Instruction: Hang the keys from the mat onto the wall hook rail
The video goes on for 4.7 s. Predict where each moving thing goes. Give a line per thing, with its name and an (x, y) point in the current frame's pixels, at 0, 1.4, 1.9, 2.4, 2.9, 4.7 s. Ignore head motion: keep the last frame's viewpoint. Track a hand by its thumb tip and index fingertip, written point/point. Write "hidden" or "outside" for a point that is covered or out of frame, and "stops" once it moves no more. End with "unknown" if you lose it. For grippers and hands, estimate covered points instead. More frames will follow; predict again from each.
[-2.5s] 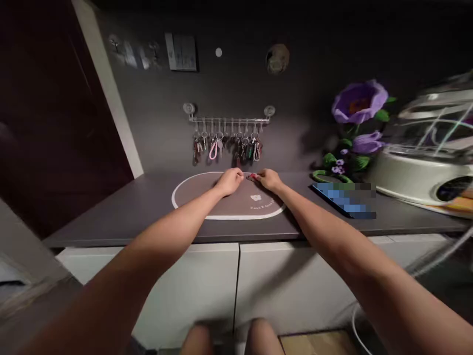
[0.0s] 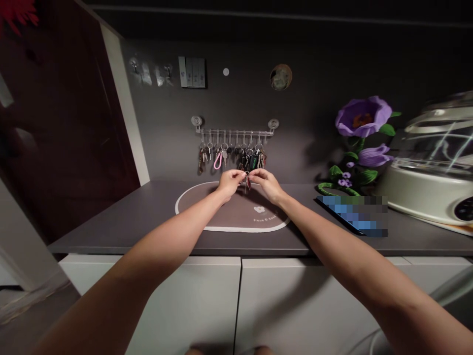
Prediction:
key with red tag: (248, 182) (269, 151) (267, 157) (265, 153) stops
left hand: (246, 173)/(247, 175) (245, 179)/(247, 185) (245, 180)/(247, 181) (245, 178)/(231, 146) (217, 220)/(198, 174) (218, 140)/(230, 144)
right hand: (250, 176)/(250, 175) (269, 145)/(269, 142) (271, 155)/(272, 153) (261, 171)/(268, 154) (254, 212)/(274, 173) (258, 141)/(244, 148)

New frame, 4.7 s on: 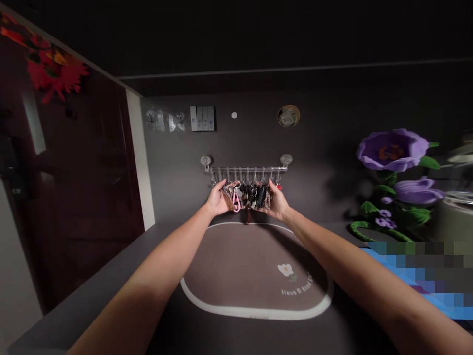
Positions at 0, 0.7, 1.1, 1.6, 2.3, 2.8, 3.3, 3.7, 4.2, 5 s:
key with red tag: (279, 187) (279, 187) (279, 187) (279, 187) (279, 187) (279, 191) (288, 171) (265, 222) hidden hidden
small ring of silver keys: hidden hidden hidden hidden hidden hidden (233, 250) (213, 239) stops
keychain with pink loop strap: (236, 199) (242, 182) (237, 215) (205, 253) hidden hidden hidden hidden hidden hidden
keychain with brown strap: (248, 207) (253, 187) (250, 224) (243, 245) hidden hidden hidden hidden hidden hidden
bunch of keys with black car fobs: (261, 196) (260, 173) (258, 203) (264, 241) (262, 243) (277, 241) stops
left hand: (226, 179)/(240, 183) (227, 163)/(238, 163) (225, 191)/(233, 195) (219, 235)/(216, 224) (230, 246)/(234, 237) (224, 250)/(235, 244) (229, 251)/(232, 249) (228, 243)/(230, 247) (218, 227)/(207, 252) (208, 214)/(209, 241)
right hand: (270, 179)/(254, 187) (269, 166)/(262, 166) (261, 190)/(257, 194) (277, 236)/(274, 234) (260, 251)/(260, 247) (277, 191)/(281, 190) (294, 168)/(291, 165) (271, 210)/(269, 207) (263, 225)/(276, 262) (259, 215)/(263, 244)

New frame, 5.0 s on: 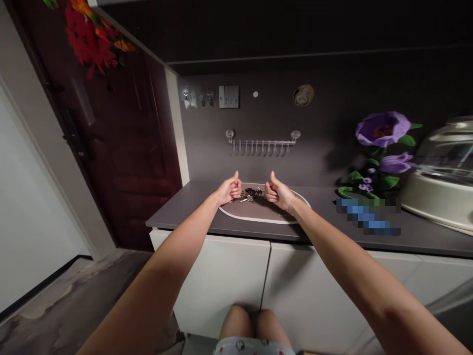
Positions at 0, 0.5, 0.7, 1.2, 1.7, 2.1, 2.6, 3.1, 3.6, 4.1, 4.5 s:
small ring of silver keys: (236, 191) (236, 191) (236, 191) (237, 193) (238, 190) (238, 188) (238, 187) (239, 184) (237, 162) (230, 157) (232, 159)
left hand: (238, 171)/(238, 187) (238, 177)/(238, 179) (236, 183)/(235, 185) (234, 189)/(235, 189) (238, 185)/(239, 184) (240, 180)/(239, 178) (240, 177)/(238, 176) (238, 176)/(240, 175) (229, 176)/(230, 179) stops
right hand: (271, 172)/(272, 190) (248, 176)/(247, 177) (245, 182)/(243, 183) (243, 186)/(242, 187) (242, 187)/(241, 187) (241, 184)/(240, 185) (240, 181)/(240, 182) (242, 177)/(243, 179) (239, 154)/(239, 155) (235, 151)/(234, 151) (236, 155)/(235, 155)

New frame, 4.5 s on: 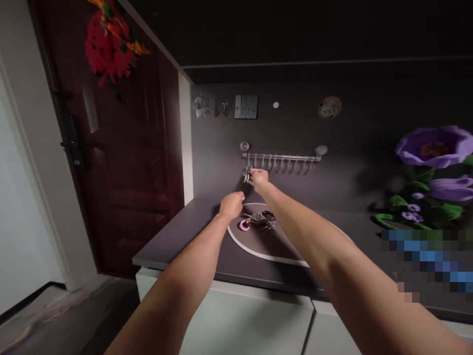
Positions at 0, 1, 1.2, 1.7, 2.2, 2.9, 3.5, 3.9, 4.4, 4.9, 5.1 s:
keychain with pink loop strap: (245, 225) (245, 225) (245, 225) (245, 225) (245, 223) (249, 217) (253, 213) (254, 212) (254, 202) (249, 177) (248, 176)
left hand: (241, 198)/(243, 201) (254, 208)/(256, 209) (254, 211)/(257, 211) (254, 213)/(255, 214) (254, 208)/(255, 211) (254, 198)/(254, 200) (257, 194)/(254, 196) (258, 195)/(255, 196) (253, 191)/(253, 197) (244, 193)/(246, 200) (244, 193)/(245, 200)
right hand: (251, 171)/(250, 170) (262, 199)/(260, 197) (265, 208)/(262, 209) (262, 213)/(259, 214) (261, 212)/(258, 213) (261, 206)/(259, 201) (260, 201)/(259, 201) (262, 199)/(261, 200) (264, 187)/(264, 189) (259, 167)/(259, 168) (258, 167)/(259, 167)

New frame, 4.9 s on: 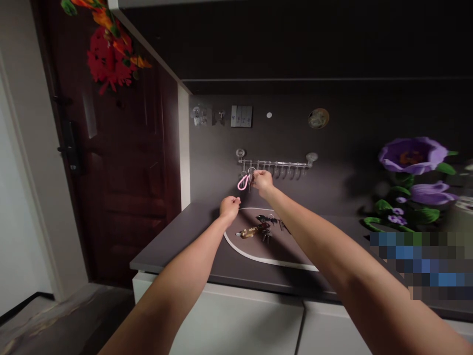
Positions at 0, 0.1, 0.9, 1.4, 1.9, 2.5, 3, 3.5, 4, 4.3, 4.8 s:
keychain with brown strap: (254, 232) (254, 232) (254, 232) (254, 232) (254, 232) (254, 232) (254, 224) (254, 218) (255, 217) (257, 216) (263, 220)
left hand: (239, 198)/(241, 204) (239, 198)/(241, 204) (237, 198)/(237, 204) (250, 202)/(247, 207) (262, 218)/(259, 218) (265, 228)/(258, 228) (259, 216)/(258, 217) (252, 204)/(252, 205) (250, 205)/(252, 207) (252, 209)/(253, 215) (263, 209)/(262, 208)

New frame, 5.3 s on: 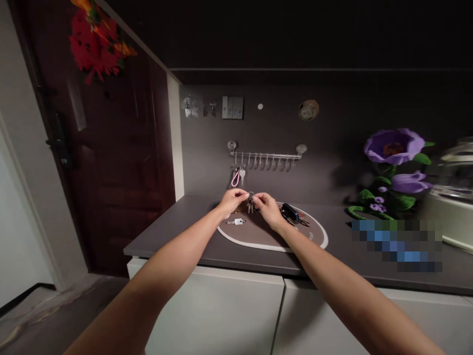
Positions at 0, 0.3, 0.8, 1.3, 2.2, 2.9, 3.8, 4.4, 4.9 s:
keychain with brown strap: (248, 204) (248, 202) (249, 180) (244, 175) (246, 179) stops
single silver key with square head: (237, 222) (237, 222) (237, 222) (237, 222) (237, 222) (237, 222) (236, 221) (241, 215) (245, 213)
left hand: (251, 195)/(249, 196) (249, 191)/(247, 192) (241, 188)/(242, 187) (239, 189)/(240, 190) (246, 199)/(244, 200) (244, 216)/(242, 215) (244, 217)/(244, 217) (246, 206)/(245, 204) (247, 206)/(245, 204)
right hand: (253, 197)/(254, 199) (251, 194)/(251, 196) (253, 169)/(253, 172) (252, 165)/(251, 163) (253, 172)/(253, 171) (251, 206)/(251, 206) (249, 210)/(248, 211) (246, 208)/(247, 210) (248, 205)/(249, 207)

